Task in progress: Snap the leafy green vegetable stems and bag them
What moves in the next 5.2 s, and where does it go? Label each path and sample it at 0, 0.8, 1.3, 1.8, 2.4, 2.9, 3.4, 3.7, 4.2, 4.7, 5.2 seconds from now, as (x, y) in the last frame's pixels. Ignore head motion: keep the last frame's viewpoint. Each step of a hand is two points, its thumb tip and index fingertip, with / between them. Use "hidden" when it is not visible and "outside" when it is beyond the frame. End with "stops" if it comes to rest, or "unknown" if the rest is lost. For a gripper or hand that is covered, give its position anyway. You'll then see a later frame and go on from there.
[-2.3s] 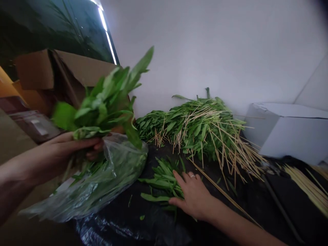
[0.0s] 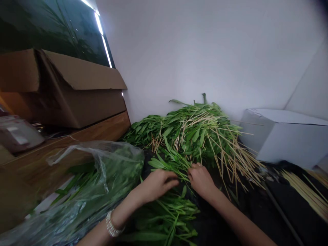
large bunch of leafy greens: (175, 165) (176, 156) stops
small bundle of green stems: hidden (172, 148) (149, 167) (152, 167) (154, 168) (155, 168) (155, 167) (155, 167) (148, 166) (159, 173) (160, 170)
right hand: (191, 173)/(189, 177) (200, 163)/(199, 162) (197, 165)/(194, 166) (193, 166)/(191, 171) (187, 173)/(186, 178) (187, 173)/(186, 179) (187, 172)/(187, 180) (187, 172)/(187, 180) (189, 171)/(187, 175) (188, 172)/(186, 176) (185, 173)/(182, 176)

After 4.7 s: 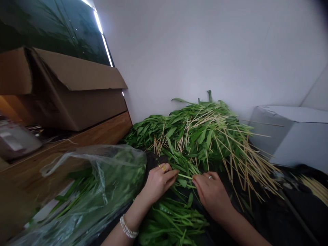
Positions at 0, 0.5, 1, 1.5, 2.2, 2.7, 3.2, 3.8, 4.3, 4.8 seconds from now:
small bundle of green stems: (162, 180) (164, 177) (153, 172) (165, 182) (155, 167) (170, 184) (152, 167) (165, 196) (150, 163) (150, 164)
left hand: (176, 176)/(179, 173) (170, 170)/(173, 170) (156, 159)/(161, 161) (179, 179)/(179, 179) (158, 160)/(160, 165) (181, 187)/(180, 183) (161, 161)/(163, 157) (183, 187)/(187, 186) (155, 157)/(158, 161) (161, 159)/(158, 161)
right hand: (196, 180)/(193, 184) (191, 181)/(188, 183) (194, 179)/(192, 183) (194, 181)/(189, 181) (195, 179)/(192, 183) (198, 177)/(198, 183) (198, 177)/(199, 185) (191, 188)/(191, 195) (199, 216)/(199, 225) (201, 183)/(200, 188)

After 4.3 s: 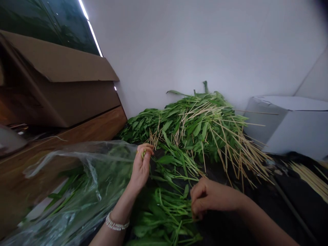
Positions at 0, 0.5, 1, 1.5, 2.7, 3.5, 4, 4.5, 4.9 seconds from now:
small bundle of green stems: (144, 157) (145, 158) (154, 166) (157, 168) (149, 159) (161, 174) (161, 175) (162, 176) (163, 177)
left hand: (149, 150)/(153, 155) (155, 153)/(153, 155) (164, 161)/(166, 159) (165, 163)/(168, 159) (153, 157)/(157, 155) (172, 170)/(172, 168) (168, 169)/(171, 167) unknown
right hand: (193, 206)/(193, 214) (196, 174)/(195, 179) (193, 169)/(192, 172) (191, 172)/(189, 175) (191, 171)/(190, 173) (189, 175)/(186, 176) (189, 175)/(185, 176) (193, 173)/(188, 175) (190, 175)/(185, 174)

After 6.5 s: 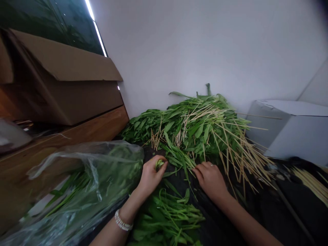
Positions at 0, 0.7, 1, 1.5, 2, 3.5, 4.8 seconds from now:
small bundle of green stems: (158, 165) (157, 165) (157, 170) (161, 177) (162, 177) (153, 165) (162, 181)
left hand: (166, 163)/(166, 163) (164, 162)/(165, 159) (165, 164)/(167, 160) (170, 171)/(175, 165) (169, 171)/(172, 170) (161, 159)/(162, 159) (176, 176)/(180, 170)
right hand: (194, 169)/(196, 174) (203, 164)/(200, 164) (197, 172)/(192, 171) (186, 178)/(186, 178) (190, 176)/(187, 179) (195, 167)/(190, 173) (188, 177)/(185, 182)

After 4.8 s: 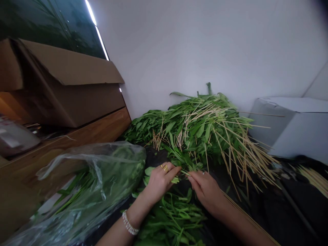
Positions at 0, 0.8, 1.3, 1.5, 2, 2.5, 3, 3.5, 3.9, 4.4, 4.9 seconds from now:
small bundle of green stems: (164, 180) (150, 159) (166, 172) (163, 169) (162, 168) (161, 168) (161, 168) (161, 168) (163, 170) (157, 165) (157, 166)
left hand: (178, 175)/(181, 170) (153, 154)/(157, 155) (176, 171)/(177, 165) (173, 167)/(174, 164) (169, 164)/(172, 163) (169, 164)/(171, 163) (169, 164)/(172, 164) (170, 164)/(171, 163) (173, 167)/(173, 165) (164, 160)/(165, 159) (165, 160)/(166, 162)
right hand: (190, 176)/(187, 181) (198, 164)/(192, 170) (191, 172)/(185, 171) (199, 164)/(192, 163) (209, 162)/(208, 157) (199, 168)/(198, 172) (201, 162)/(199, 163) (195, 168)/(194, 168) (187, 180)/(184, 182) (190, 172)/(190, 175) (193, 175)/(191, 176)

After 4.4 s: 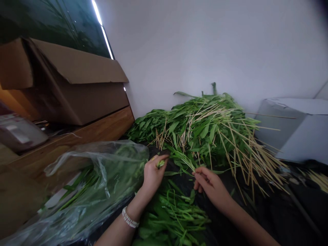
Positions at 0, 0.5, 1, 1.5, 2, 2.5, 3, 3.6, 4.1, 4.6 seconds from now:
small bundle of green stems: (160, 165) (161, 165) (165, 169) (168, 173) (169, 181) (170, 185) (175, 179) (163, 164) (158, 164) (160, 167)
left hand: (167, 160)/(168, 159) (168, 160)/(169, 162) (175, 166)/(175, 165) (176, 169)/(178, 171) (182, 176)/(186, 169) (183, 182)/(185, 179) (182, 178)/(186, 179) (165, 159)/(169, 159) (164, 160)/(165, 161) (168, 162)/(169, 162)
right hand: (194, 173)/(193, 176) (197, 176)/(195, 176) (196, 178)/(192, 179) (195, 179)/(191, 182) (194, 179)/(191, 181) (191, 181)/(187, 184) (192, 178)/(187, 181) (211, 165)/(207, 157) (202, 172)/(201, 175) (210, 162)/(211, 162)

